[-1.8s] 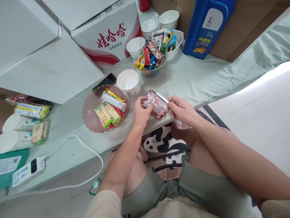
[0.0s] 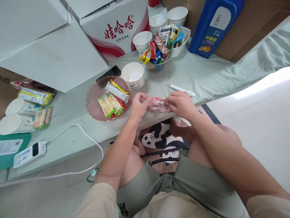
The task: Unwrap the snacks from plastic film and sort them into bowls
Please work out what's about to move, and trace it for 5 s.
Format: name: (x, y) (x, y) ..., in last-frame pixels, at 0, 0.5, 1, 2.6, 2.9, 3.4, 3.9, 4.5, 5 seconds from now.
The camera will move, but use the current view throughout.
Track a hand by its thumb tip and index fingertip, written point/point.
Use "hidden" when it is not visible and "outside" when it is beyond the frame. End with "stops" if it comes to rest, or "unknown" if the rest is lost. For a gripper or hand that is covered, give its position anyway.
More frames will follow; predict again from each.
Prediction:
red snack bars: (159, 105) (165, 98) (162, 98) (168, 99) (191, 75) (106, 97) (104, 100) stops
clear plastic film: (158, 105) (170, 96) (159, 90) (136, 93) (107, 107) (77, 133) (96, 124) (151, 116) (151, 95)
left hand: (149, 97)/(145, 99) (154, 104)/(153, 94) (144, 84)/(144, 87) (100, 80)/(98, 80) (67, 91)/(62, 91) (23, 112)/(16, 115) (72, 98)/(76, 101) (121, 91)/(106, 80) (110, 83)/(92, 72)
right hand: (169, 103)/(163, 105) (195, 92)/(193, 85) (172, 97)/(165, 98) (165, 100)/(164, 96) (184, 70)/(185, 71) (95, 88)/(102, 74) (115, 111)/(116, 113) (173, 76)/(176, 76) (167, 90)/(170, 88)

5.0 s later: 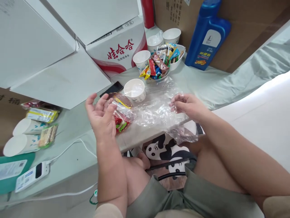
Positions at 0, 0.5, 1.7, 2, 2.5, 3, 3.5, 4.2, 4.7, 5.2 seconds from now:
clear plastic film: (154, 112) (160, 113) (173, 108) (171, 110) (170, 111) (166, 113) (165, 116) (157, 112) (157, 114) (159, 115)
left hand: (116, 104)/(99, 96) (163, 152)/(168, 124) (149, 109)/(147, 112) (157, 117)/(151, 110) (146, 117)/(144, 112) (156, 126)/(161, 119) (141, 126)/(149, 126) (149, 118)/(155, 115) (144, 115)/(140, 103) (144, 116)/(145, 108)
right hand: (169, 105)/(172, 103) (173, 99)/(177, 93) (199, 101)/(193, 89) (190, 96)/(191, 92) (196, 94)/(195, 89) (178, 118)/(167, 114) (188, 97)/(186, 92) (178, 90)/(170, 91) (164, 109)/(164, 100) (166, 109)/(169, 90)

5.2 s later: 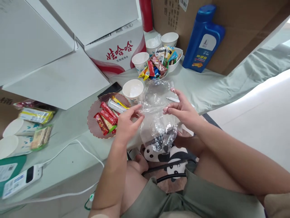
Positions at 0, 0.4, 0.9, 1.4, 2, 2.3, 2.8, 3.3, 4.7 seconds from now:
clear plastic film: (158, 115) (162, 123) (158, 125) (156, 113) (155, 104) (160, 104) (156, 115) (156, 120) (162, 121)
left hand: (143, 117)/(144, 108) (145, 120)/(147, 120) (151, 124)/(150, 120) (144, 113)/(143, 109) (161, 116)/(152, 109) (146, 112)/(148, 108) (150, 114)/(146, 111) (148, 114)/(145, 111) (150, 114)/(150, 116)
right hand: (165, 110)/(168, 91) (172, 111)/(172, 93) (162, 121)/(165, 118) (163, 112)/(165, 101) (159, 110)/(159, 109) (165, 109)/(165, 105) (161, 113)/(166, 95) (160, 117)/(157, 113) (165, 113)/(163, 114)

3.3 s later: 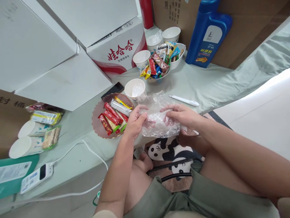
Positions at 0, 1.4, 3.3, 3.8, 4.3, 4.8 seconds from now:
clear plastic film: (159, 118) (164, 119) (136, 93) hidden hidden hidden
green-edged cracker packets: (51, 138) (51, 138) (51, 138) (51, 138) (72, 137) (112, 114)
clear plastic film: (51, 138) (51, 138) (51, 138) (51, 138) (72, 137) (112, 114)
left hand: (150, 113)/(147, 109) (152, 112)/(153, 114) (55, 124)/(59, 126) (25, 151)/(47, 153) (27, 155)/(44, 156) (51, 131)/(70, 132)
right hand: (163, 115)/(160, 111) (168, 111)/(166, 112) (119, 73)/(124, 81) (56, 138)/(50, 141) (76, 135)/(71, 133) (113, 119)/(111, 114)

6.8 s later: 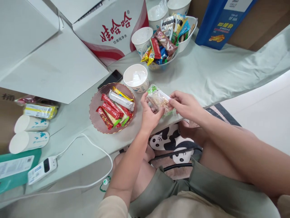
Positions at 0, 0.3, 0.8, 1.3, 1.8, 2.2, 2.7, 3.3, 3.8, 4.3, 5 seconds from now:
white pen-shaped craft knife: (167, 97) (165, 96) (197, 89) (200, 85) stops
green-edged cracker packets: (159, 101) (159, 100) (163, 99) (168, 106) (182, 99) (181, 98) (174, 100) (169, 99) (172, 103) (173, 93) (168, 96)
clear plastic film: (159, 101) (159, 100) (163, 99) (168, 106) (183, 99) (179, 99) (169, 100) (165, 97) (182, 95) (181, 92) (171, 95)
left hand: (167, 106)/(149, 91) (163, 105)/(156, 98) (164, 103)/(150, 91) (157, 104)/(156, 107) (157, 104)/(154, 99) (154, 95)/(155, 96) (144, 93)/(145, 92) (151, 97)/(153, 92) (167, 106)/(170, 95) (165, 104)/(168, 105) (160, 113)/(162, 114)
right hand: (169, 101)/(169, 103) (170, 102)/(170, 108) (194, 94)/(192, 97) (186, 111)/(176, 111) (208, 97)/(198, 92) (192, 100)/(187, 96) (187, 101)/(182, 96) (177, 100)/(175, 103) (186, 68)/(181, 73) (193, 68)/(186, 62) (172, 102)/(174, 92)

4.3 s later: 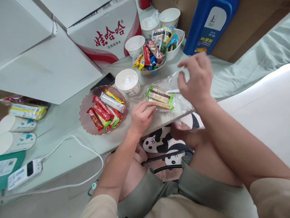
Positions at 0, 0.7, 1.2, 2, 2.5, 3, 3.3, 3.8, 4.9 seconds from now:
green-edged cracker packets: (160, 98) (157, 100) (157, 100) (136, 96) (107, 108) stops
clear plastic film: (169, 97) (159, 100) (155, 107) (164, 112) (163, 113) (169, 111) (169, 113) (145, 104) (166, 99)
left hand: (153, 109)/(156, 109) (149, 116)/(152, 117) (148, 120)/(149, 122) (146, 123)/(148, 123) (146, 125)/(148, 126) (141, 110)/(146, 114) (144, 107)/(143, 116) (120, 107)/(118, 106) (145, 100)/(143, 101)
right hand: (177, 77)/(171, 71) (161, 106)/(162, 97) (161, 107)/(160, 100) (121, 108)/(126, 102) (159, 78)/(158, 66) (173, 96)/(171, 92) (165, 104)/(162, 85) (156, 99)/(158, 98) (188, 80)/(196, 86)

